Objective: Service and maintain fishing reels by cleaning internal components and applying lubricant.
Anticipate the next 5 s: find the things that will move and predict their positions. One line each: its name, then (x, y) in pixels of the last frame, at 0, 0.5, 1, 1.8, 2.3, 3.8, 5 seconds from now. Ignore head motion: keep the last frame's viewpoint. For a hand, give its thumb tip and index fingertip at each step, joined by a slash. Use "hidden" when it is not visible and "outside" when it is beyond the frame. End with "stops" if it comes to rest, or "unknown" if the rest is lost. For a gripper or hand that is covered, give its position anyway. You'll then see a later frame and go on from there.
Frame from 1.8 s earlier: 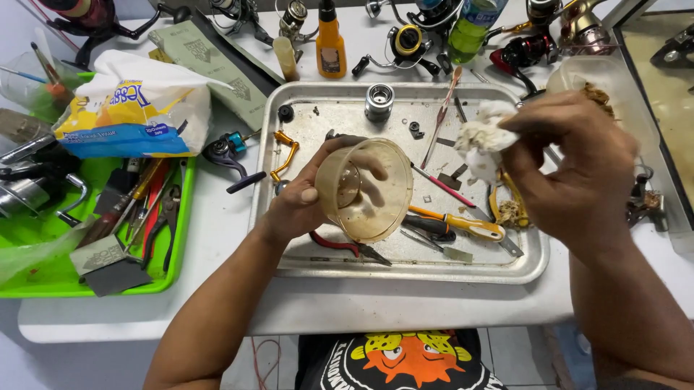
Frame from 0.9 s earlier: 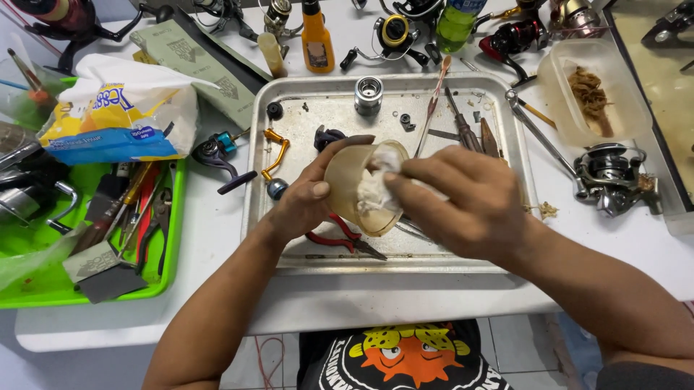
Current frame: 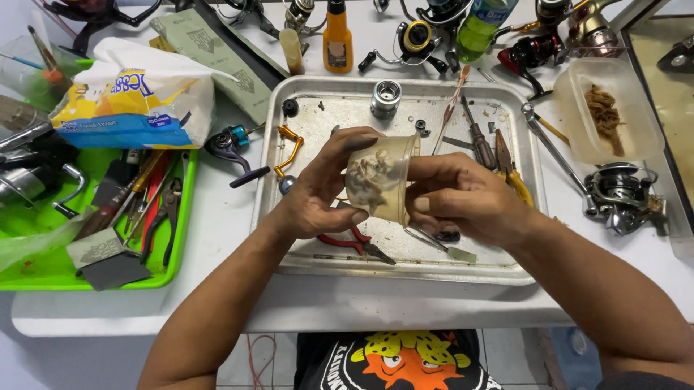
translucent round plastic cup: (382, 178) (376, 188) (377, 189) (375, 185) (381, 186) (370, 198) (359, 162)
crumpled stained white tissue: (371, 178) (362, 191) (363, 193) (376, 212) (374, 198) (374, 171) (355, 189)
left hand: (365, 216)/(370, 138) (340, 196)/(375, 141) (341, 197)/(377, 140) (356, 220)/(370, 140) (359, 214)/(372, 139) (352, 174)/(386, 162) (310, 131)/(364, 138)
right hand: (418, 208)/(367, 174) (414, 205)/(379, 184) (413, 220)/(370, 198) (423, 256)/(363, 202) (430, 251)/(393, 205) (430, 196)/(386, 181) (389, 212)/(366, 200)

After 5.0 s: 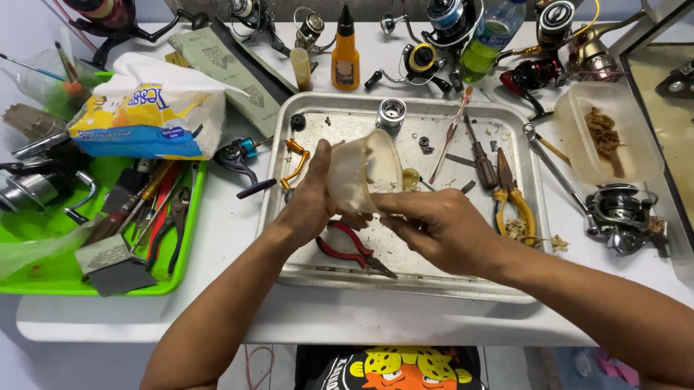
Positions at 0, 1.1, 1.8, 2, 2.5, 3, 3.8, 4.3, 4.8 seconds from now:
translucent round plastic cup: (363, 173) (348, 178) (355, 188) (350, 181) (361, 158) (362, 194) (371, 238) (373, 246) (375, 197)
crumpled stained white tissue: (359, 199) (355, 177) (374, 163) (362, 203) (369, 185) (379, 164) (391, 203) (397, 227) (398, 234)
left hand: (318, 143)/(369, 151) (340, 173)/(356, 143) (341, 155)/(374, 160) (334, 157)/(362, 151) (381, 209)/(334, 118) (346, 179)/(378, 163) (367, 195)/(382, 248) (377, 219)/(393, 229) (382, 242)/(372, 157)
right hand: (391, 222)/(370, 210) (384, 246)/(344, 192) (409, 190)/(375, 187) (382, 250)/(354, 215) (390, 210)/(376, 189) (429, 178)/(389, 182) (452, 195)/(409, 212) (446, 244)/(406, 248) (456, 288)/(401, 212)

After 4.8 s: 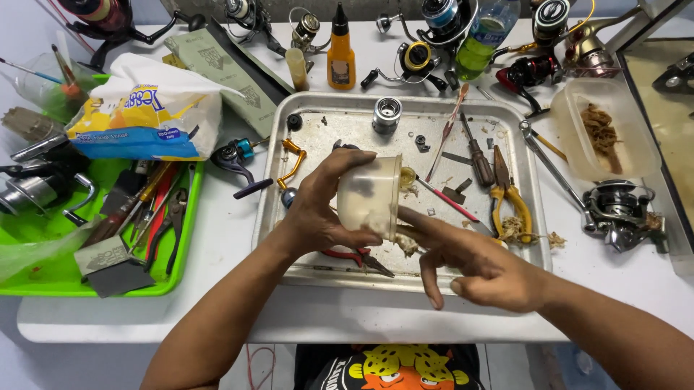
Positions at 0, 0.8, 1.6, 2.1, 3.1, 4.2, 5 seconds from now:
translucent round plastic cup: (370, 197) (366, 215) (389, 214) (379, 205) (375, 204) (371, 193) (370, 203)
crumpled stained white tissue: (393, 234) (375, 206) (379, 221) (371, 210) (368, 213) (362, 197) (365, 203)
left hand: (378, 242)/(367, 158) (335, 235)/(370, 167) (384, 254)/(394, 179) (370, 244)/(382, 162) (366, 237)/(385, 159) (360, 224)/(371, 151) (346, 181)/(386, 168)
right hand: (451, 288)/(396, 212) (418, 242)/(365, 219) (420, 269)/(382, 197) (414, 272)/(376, 229) (402, 286)/(359, 233) (414, 279)/(356, 196) (400, 218)/(345, 208)

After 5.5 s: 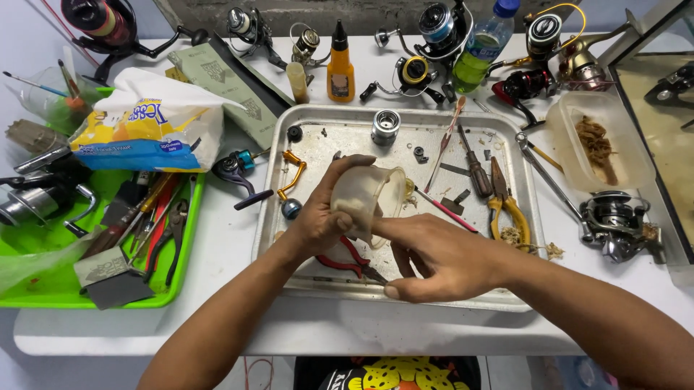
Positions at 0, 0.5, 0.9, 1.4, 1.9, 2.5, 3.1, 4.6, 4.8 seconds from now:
translucent round plastic cup: (367, 202) (358, 196) (357, 190) (366, 197) (363, 194) (366, 197) (382, 194) (367, 199) (366, 198)
crumpled stained white tissue: (348, 218) (350, 200) (350, 208) (352, 216) (349, 214) (357, 212) (373, 219) (355, 216) (364, 222)
left hand: (347, 232)/(370, 159) (338, 189)/(358, 154) (349, 196)/(355, 148) (376, 237)/(365, 160) (364, 237)/(358, 155) (360, 239)/(361, 153) (398, 242)/(382, 180) (366, 241)/(359, 161) (375, 246)/(360, 162)
right hand: (391, 284)/(351, 216) (391, 235)/(353, 212) (397, 260)/(360, 218) (398, 288)/(357, 227) (403, 282)/(354, 217) (388, 263)/(359, 217) (387, 236)/(372, 222) (401, 301)/(356, 225) (428, 300)/(386, 227)

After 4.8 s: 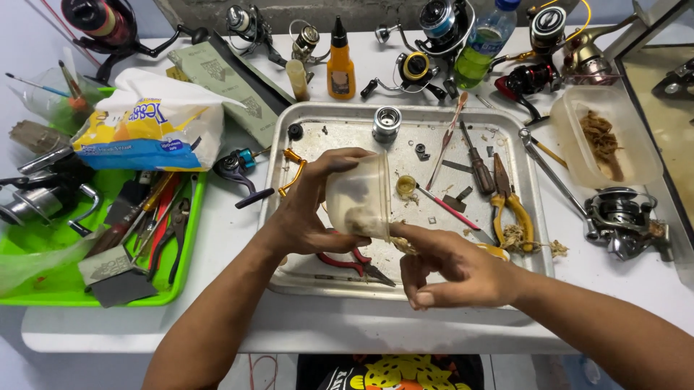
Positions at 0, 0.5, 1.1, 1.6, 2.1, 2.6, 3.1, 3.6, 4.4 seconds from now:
translucent round plastic cup: (359, 196) (355, 201) (370, 198) (366, 222) (365, 193) (364, 215) (376, 207) (375, 217) (366, 174)
crumpled stained white tissue: (358, 221) (378, 178) (389, 221) (371, 210) (354, 211) (371, 191) (388, 235) (373, 240) (444, 162)
left hand: (369, 245)/(352, 160) (334, 203)/(356, 169) (377, 229)/(376, 189) (368, 206)/(383, 200) (368, 238)/(364, 153) (363, 190)/(383, 188) (376, 240)/(377, 186) (372, 264)/(379, 178) (363, 218)/(349, 134)
right hand: (422, 299)/(380, 226) (424, 205)/(379, 195) (447, 275)/(386, 224) (424, 209)/(401, 203) (418, 297)/(362, 227) (420, 185)/(377, 189) (459, 300)/(386, 231) (401, 311)/(364, 236) (466, 187)/(453, 167)

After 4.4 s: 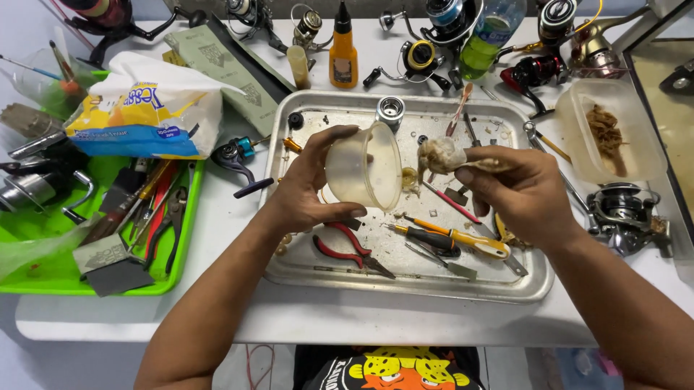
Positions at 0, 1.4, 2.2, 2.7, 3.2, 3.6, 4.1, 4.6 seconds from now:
translucent round plastic cup: (363, 168) (372, 175) (375, 172) (378, 173) (379, 173) (379, 180) stops
crumpled stained white tissue: (444, 156) (412, 201) (426, 202) (427, 191) (425, 187) (421, 190) (417, 195) (417, 201)
left hand: (359, 212)/(346, 126) (387, 212)/(367, 141) (384, 220)/(359, 130) (399, 224)/(386, 165) (389, 203)/(402, 176) (392, 214)/(385, 160) (392, 224)/(390, 163) (394, 219)/(385, 160)
right hand: (465, 182)/(453, 162) (404, 215)/(401, 198) (406, 210)/(407, 198) (410, 202)/(409, 193) (410, 198)/(409, 188) (406, 201)/(408, 194) (404, 206)/(405, 202) (403, 211)/(402, 203)

